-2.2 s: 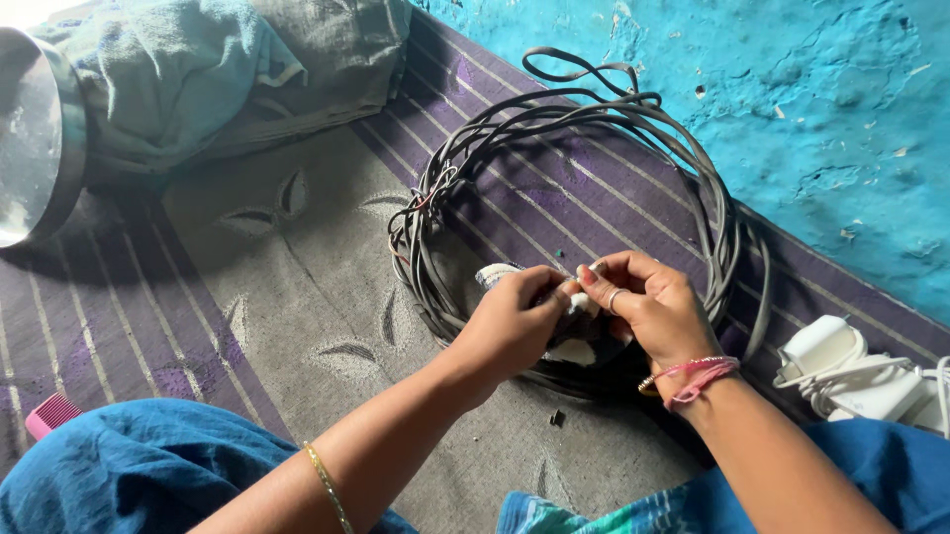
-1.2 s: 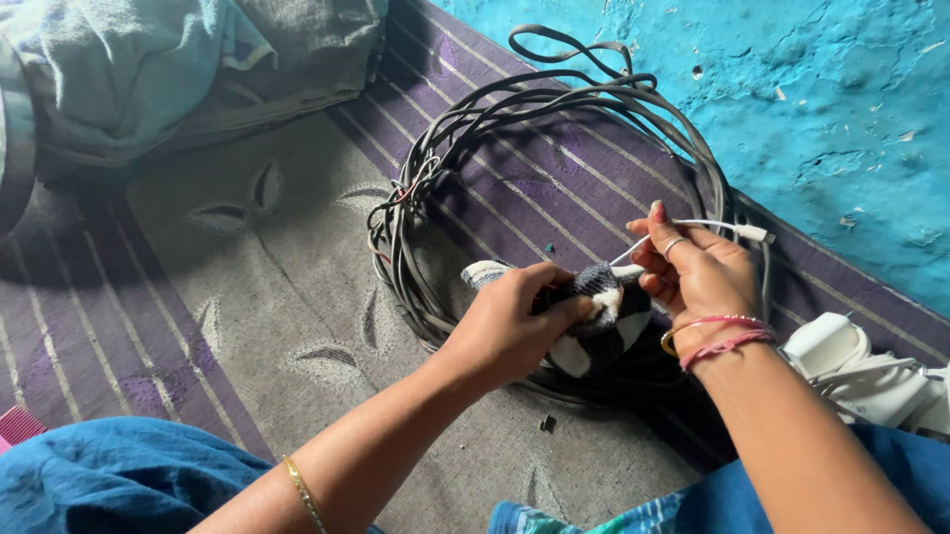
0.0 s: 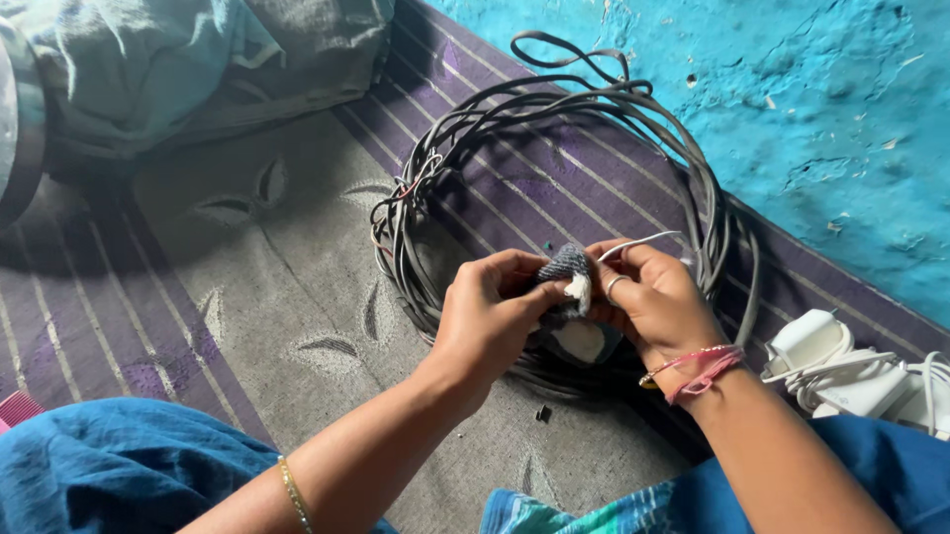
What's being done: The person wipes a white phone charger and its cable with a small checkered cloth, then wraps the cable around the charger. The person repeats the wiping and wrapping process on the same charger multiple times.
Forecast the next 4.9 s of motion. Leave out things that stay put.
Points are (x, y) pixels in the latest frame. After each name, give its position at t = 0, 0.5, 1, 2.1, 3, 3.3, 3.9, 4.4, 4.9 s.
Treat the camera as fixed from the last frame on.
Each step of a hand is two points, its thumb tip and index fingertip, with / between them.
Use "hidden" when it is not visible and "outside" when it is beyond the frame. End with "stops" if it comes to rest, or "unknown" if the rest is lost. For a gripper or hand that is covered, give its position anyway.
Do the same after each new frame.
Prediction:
small checkered cloth: (573, 309) (570, 319) (570, 323) (527, 291) (544, 316) (548, 322) (549, 317) (553, 309) (543, 304)
short white USB cable: (638, 242) (626, 244) (613, 235) (540, 294) (546, 252) (551, 265) hidden hidden hidden
left hand: (563, 284)/(560, 275) (558, 282)/(553, 280) (557, 272)/(544, 300) (495, 240)/(505, 238) (543, 271)/(539, 250) (549, 294)/(543, 262) (526, 285)/(532, 245) (540, 259)/(547, 239) (535, 255)/(531, 272)
right hand: (592, 263)/(583, 256) (589, 285)/(577, 265) (588, 263)/(578, 264) (577, 329)/(558, 324) (561, 270)/(558, 263) (556, 274)/(545, 277) (558, 253)/(551, 268) (568, 289)/(553, 268) (573, 293)/(548, 278)

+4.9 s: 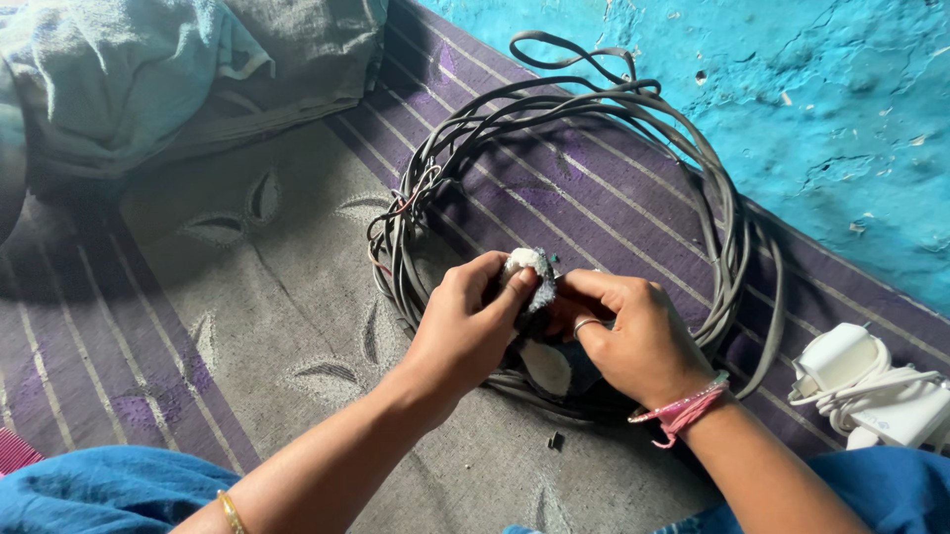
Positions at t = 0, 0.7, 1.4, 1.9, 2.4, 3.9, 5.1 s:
left hand: (533, 275)/(530, 292) (533, 298)/(538, 267) (523, 296)/(537, 269) (505, 260)/(503, 263) (530, 288)/(529, 269) (518, 293)/(535, 270) (536, 278)/(520, 285)
right hand: (575, 312)/(549, 297) (580, 312)/(552, 284) (591, 300)/(565, 271) (579, 288)/(565, 271) (589, 300)/(567, 274) (583, 309)/(559, 283) (577, 295)/(560, 274)

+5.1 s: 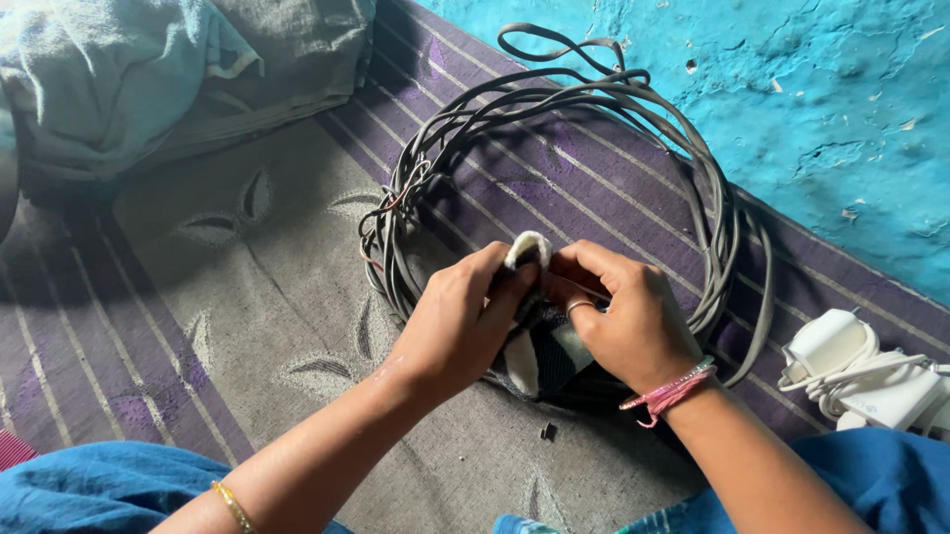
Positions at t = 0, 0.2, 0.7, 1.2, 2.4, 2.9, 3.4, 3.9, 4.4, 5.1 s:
small checkered cloth: (537, 326) (537, 329) (536, 327) (532, 325) (535, 328) (541, 329) (542, 312) (541, 324) (523, 313) (405, 281)
short white USB cable: hidden hidden hidden hidden hidden hidden (665, 292) (831, 293) (798, 315) (751, 347)
left hand: (525, 269)/(510, 277) (514, 286)/(520, 266) (515, 284)/(507, 277) (517, 276)/(503, 283) (530, 289)/(498, 287) (516, 308)/(520, 280) (502, 278)/(491, 252) (499, 290)/(488, 267) (455, 272)/(447, 272) (501, 330)/(510, 307)
right hand: (567, 287)/(550, 266) (573, 296)/(547, 267) (576, 300)/(550, 275) (566, 300)/(547, 282) (579, 308)/(562, 294) (579, 294)/(554, 272) (638, 216)/(629, 227) (818, 234)/(804, 237) (725, 279)/(760, 228) (547, 357)/(551, 302)

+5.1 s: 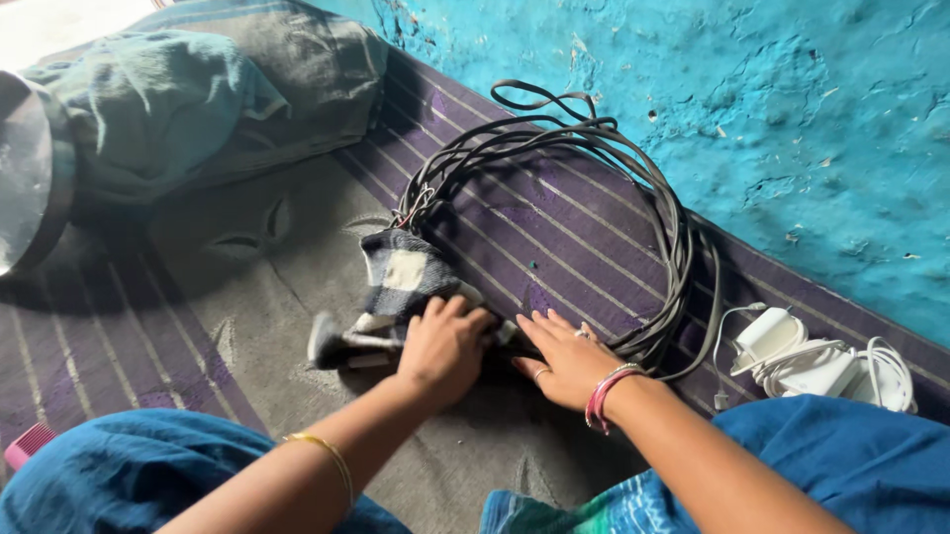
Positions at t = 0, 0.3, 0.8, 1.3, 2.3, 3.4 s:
small checkered cloth: (398, 297) (402, 327) (402, 327) (388, 291) (414, 332) (399, 327)
left hand: (483, 341)/(491, 320) (497, 354)/(500, 342) (474, 354)/(474, 344) (428, 328)/(411, 306) (487, 363)/(477, 361) (482, 361)/(487, 305)
right hand: (524, 366)/(528, 317) (519, 379)/(523, 324) (514, 370)/(530, 315) (505, 370)/(537, 307) (507, 376)/(542, 300) (510, 378)/(545, 289)

